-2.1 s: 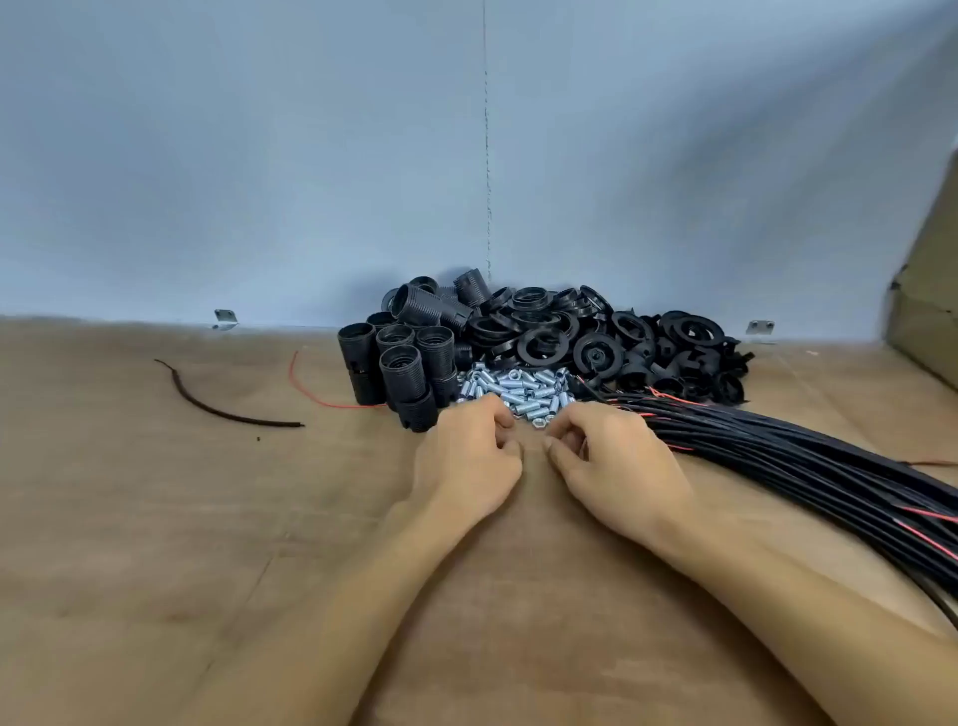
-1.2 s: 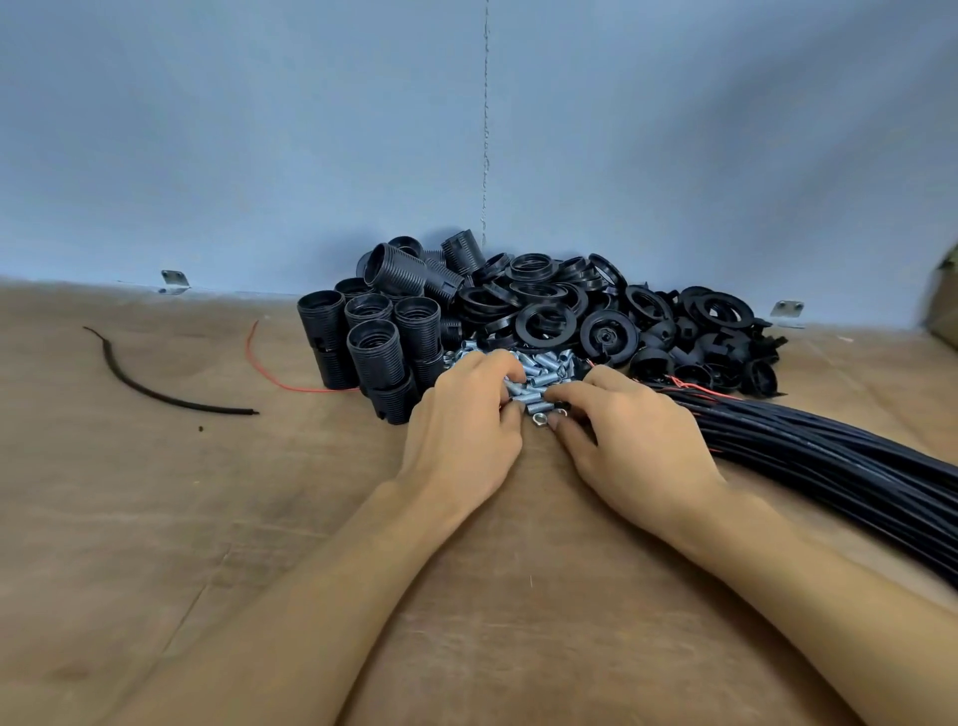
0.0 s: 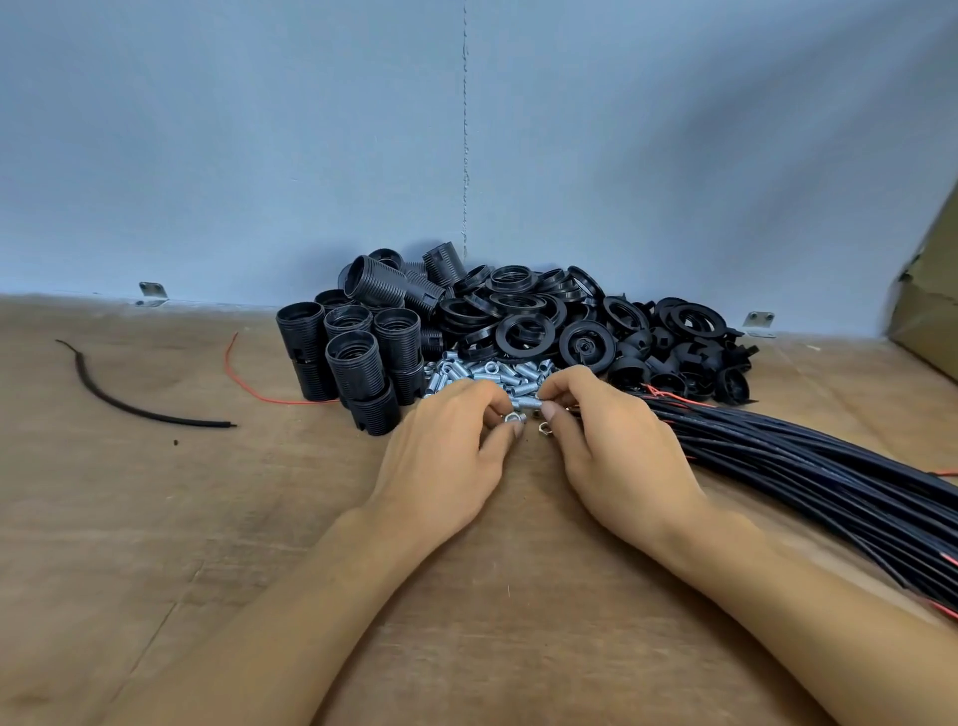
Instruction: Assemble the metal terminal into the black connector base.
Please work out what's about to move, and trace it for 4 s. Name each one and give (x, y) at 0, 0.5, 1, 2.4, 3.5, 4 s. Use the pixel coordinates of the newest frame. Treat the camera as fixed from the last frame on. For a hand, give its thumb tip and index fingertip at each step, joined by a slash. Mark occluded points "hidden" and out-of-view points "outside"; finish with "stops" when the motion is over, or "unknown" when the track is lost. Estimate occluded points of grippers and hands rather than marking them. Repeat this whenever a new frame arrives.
silver threaded metal tube: (527, 403) (546, 401) (533, 419) (542, 400) stops
silver hex nut: (513, 419) (522, 416) (522, 426) (531, 402) (541, 401) (538, 402)
left hand: (517, 416)/(511, 409) (527, 416)/(530, 411) (527, 432)/(527, 415) (532, 414)/(537, 391) (547, 419)/(532, 380) (543, 445)/(537, 397)
right hand: (547, 402)/(541, 399) (568, 398)/(556, 393) (550, 416)/(540, 416) (563, 374)/(553, 423) (556, 380)/(558, 423) (555, 381)/(557, 423)

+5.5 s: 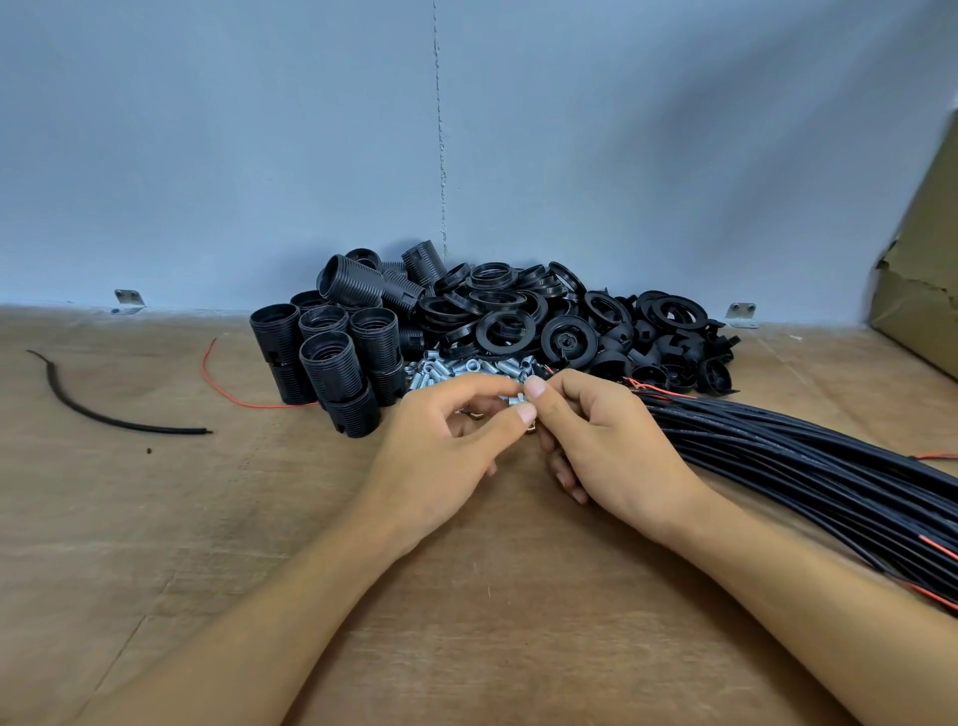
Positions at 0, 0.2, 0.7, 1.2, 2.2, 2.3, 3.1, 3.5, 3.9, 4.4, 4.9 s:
silver threaded metal tube: (518, 400) (509, 391) (505, 387) (508, 395) (504, 382) (505, 384) (507, 384) (516, 390) (508, 392) (495, 376) (506, 387)
silver hex nut: (519, 400) hidden hidden hidden (507, 384) (508, 385) (510, 384) (519, 390) (511, 392) (499, 376) (509, 385)
left hand: (526, 410)/(525, 386) (508, 393)/(508, 383) (513, 398)/(504, 368) (516, 402)/(515, 381) (495, 390)/(497, 376) (496, 391)/(495, 383) (494, 388)/(497, 384) (500, 392)/(503, 389) (495, 398)/(501, 394) (485, 386)/(491, 383) (495, 390)/(501, 389)
right hand: (529, 377)/(543, 432) (541, 360)/(531, 387) (571, 382)/(564, 344) (561, 381)/(566, 369) (531, 395)/(526, 403) (530, 399)/(530, 386) (553, 343)/(530, 420) (540, 374)/(538, 409) (554, 359)/(529, 380) (561, 345)/(527, 420) (550, 350)/(560, 435)

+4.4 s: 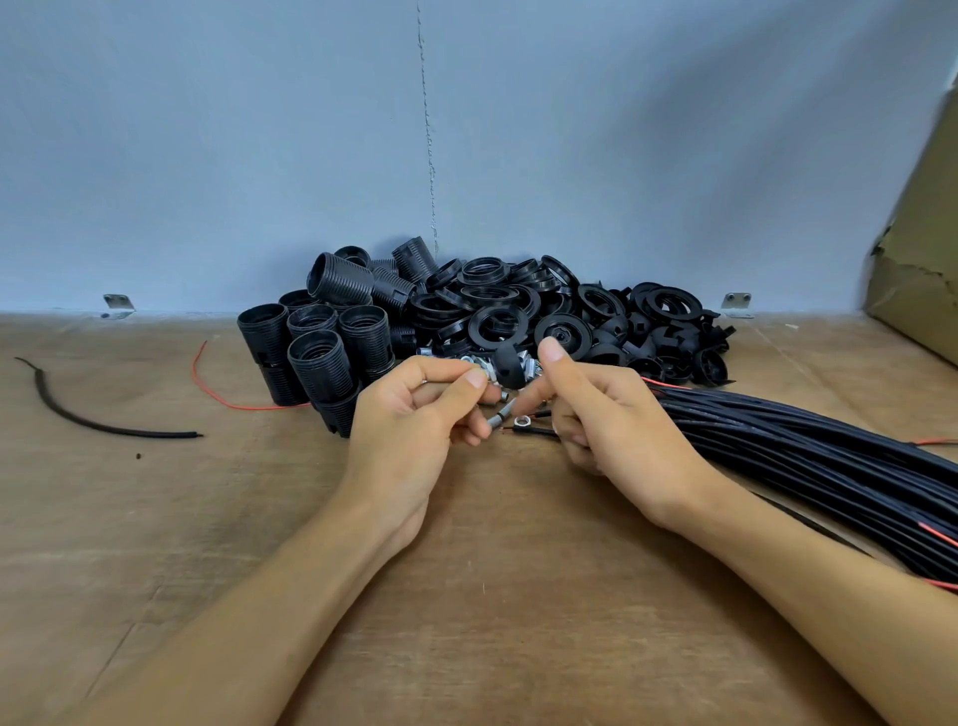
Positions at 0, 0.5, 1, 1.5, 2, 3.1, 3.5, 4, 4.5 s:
silver threaded metal tube: (486, 371) (498, 382) (504, 391) (516, 388) (503, 390) (494, 393) (491, 391) (524, 428) hidden
silver hex nut: (491, 371) (501, 380) (507, 391) (519, 390) hidden hidden (494, 391) hidden hidden
black domed connector base: (510, 367) (519, 377) (525, 397) (540, 393) (520, 396) (510, 399) (512, 395) (540, 442) (508, 477)
left hand: (477, 381)/(483, 378) (487, 385)/(493, 384) (498, 391)/(504, 391) (499, 384)/(506, 390) (492, 389)/(500, 397) (483, 388)/(490, 396) (479, 382)/(484, 394) (514, 408)/(519, 431) (545, 482)/(530, 449)
right hand: (552, 337)/(519, 415) (540, 343)/(553, 429) (531, 359)/(500, 378) (540, 346)/(548, 414) (520, 376)/(518, 388) (514, 380)/(524, 418) (536, 369)/(525, 396) (567, 435)/(562, 422) (573, 424)/(570, 426)

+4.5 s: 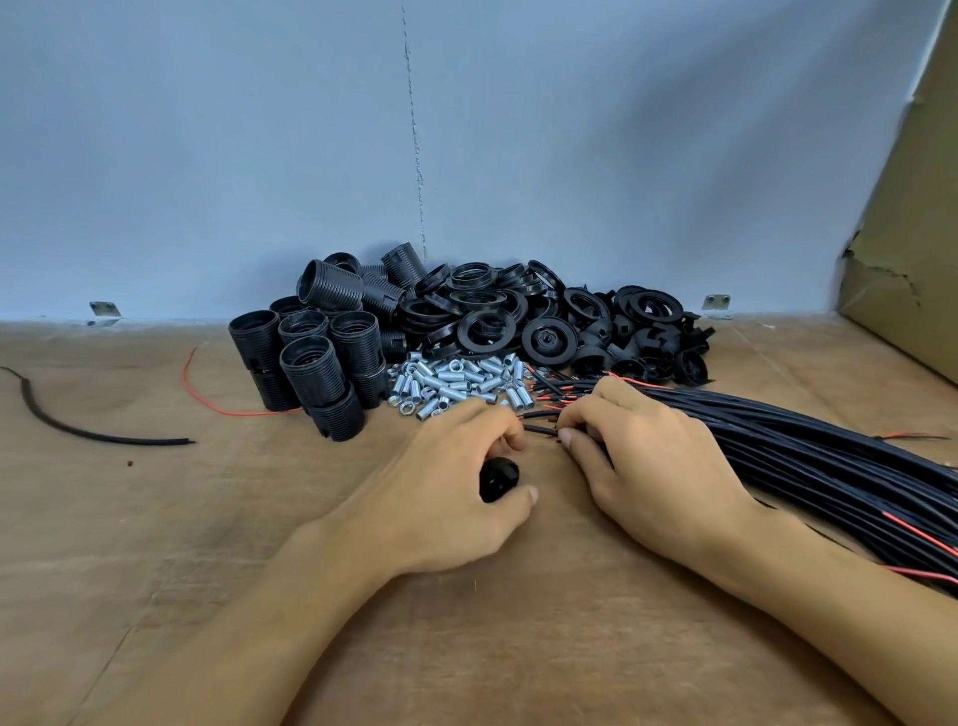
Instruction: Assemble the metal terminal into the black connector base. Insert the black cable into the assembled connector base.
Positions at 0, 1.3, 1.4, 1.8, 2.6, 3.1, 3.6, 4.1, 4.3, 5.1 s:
silver threaded metal tube: hidden hidden hidden hidden hidden (524, 417) (514, 396) (477, 361) (535, 400) (533, 408)
silver hex nut: hidden hidden hidden hidden hidden (527, 416) (519, 396) (484, 362) (543, 400) (537, 411)
black domed connector base: (498, 477) (468, 430) (470, 429) (481, 433) (511, 418) (545, 419) (539, 399) (503, 365) (563, 405) (551, 423)
black two-core cable: (569, 434) (565, 436) (567, 435) (566, 434) (558, 422) (577, 424) (570, 404) (554, 378) (488, 392) (425, 360)
left hand: (534, 481)/(519, 450) (460, 359)/(491, 410) (465, 361)/(492, 410) (487, 369)/(497, 412) (492, 419)/(511, 394) (511, 425)/(513, 409) (501, 395)/(498, 376) (463, 360)/(470, 348) (523, 405)/(533, 387) (521, 392)/(525, 380)
right hand: (560, 424)/(558, 426) (559, 437)/(548, 432) (560, 437)/(547, 430) (559, 436)/(548, 431) (565, 431)/(552, 425) (567, 430)/(569, 397) (575, 415)/(577, 394) (583, 407)/(578, 384) (572, 424)/(580, 378) (613, 395)/(566, 382)

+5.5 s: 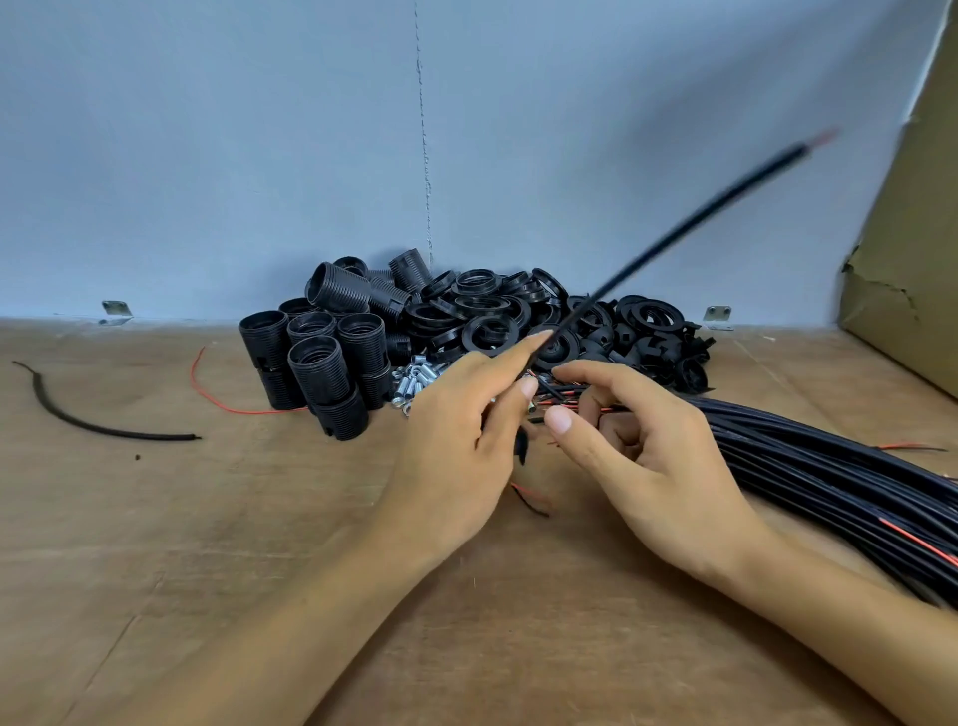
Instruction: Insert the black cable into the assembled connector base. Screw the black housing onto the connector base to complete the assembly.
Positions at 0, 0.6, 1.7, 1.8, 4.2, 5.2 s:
silver threaded metal tube: (536, 409) (539, 409) (556, 413) (553, 411) (554, 441) hidden
black domed connector base: (519, 443) (519, 431) (531, 413) (531, 415) (528, 439) (551, 443)
black two-core cable: (629, 269) (697, 347) (717, 402) (708, 395) (736, 422) (723, 500)
black threaded socket housing: (338, 289) (338, 289) (338, 289) (338, 289) (407, 263) (497, 378)
left hand: (524, 379)/(554, 335) (558, 449)/(538, 363) (534, 436)/(524, 404) (531, 437)/(521, 400) (515, 438)/(515, 438) (513, 386)/(514, 383)
right hand: (558, 413)/(548, 381) (624, 355)/(609, 369) (635, 363)/(583, 434) (629, 358)/(556, 426) (416, 216)/(425, 273) (547, 379)/(522, 371)

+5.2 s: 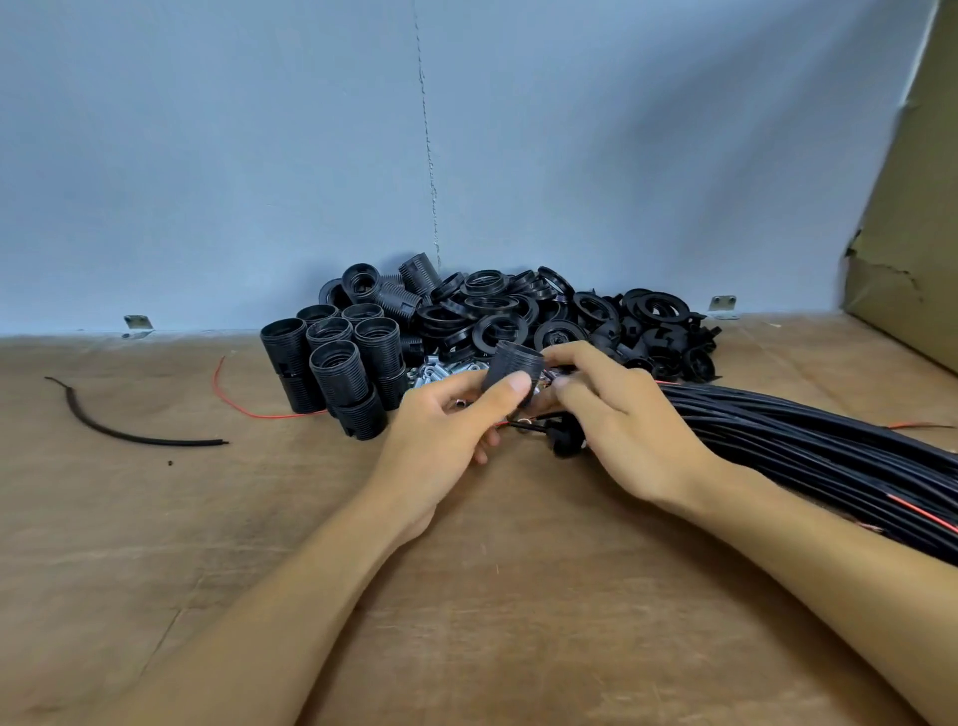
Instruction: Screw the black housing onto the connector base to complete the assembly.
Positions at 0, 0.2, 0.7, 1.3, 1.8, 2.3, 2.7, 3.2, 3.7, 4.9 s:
black domed connector base: (564, 434) (566, 430) (599, 403) (596, 406) (593, 409) (591, 407) hidden hidden hidden hidden
black two-core cable: (733, 482) (788, 502) (827, 520) (792, 511) (787, 509) (791, 511) (794, 514) (807, 519) stops
black threaded socket housing: (510, 374) (484, 361) (486, 363) (490, 392) (480, 397) (486, 400) (487, 400) (490, 400) (494, 403) (506, 404)
left hand: (526, 381)/(526, 379) (490, 357)/(506, 371) (486, 361)/(499, 362) (478, 382)/(507, 370) (473, 382)/(513, 373) (479, 382)/(514, 374) (483, 384)/(515, 374) (482, 384)/(512, 374) (495, 390)/(515, 373) (518, 383)/(529, 384)
right hand: (558, 373)/(534, 367) (515, 438)/(506, 407) (558, 379)/(540, 372) (555, 377)/(542, 381) (534, 392)/(538, 397) (534, 398)/(528, 392) (531, 395)/(525, 401) (530, 396)/(527, 394) (533, 393)/(531, 395) (547, 389)/(547, 396)

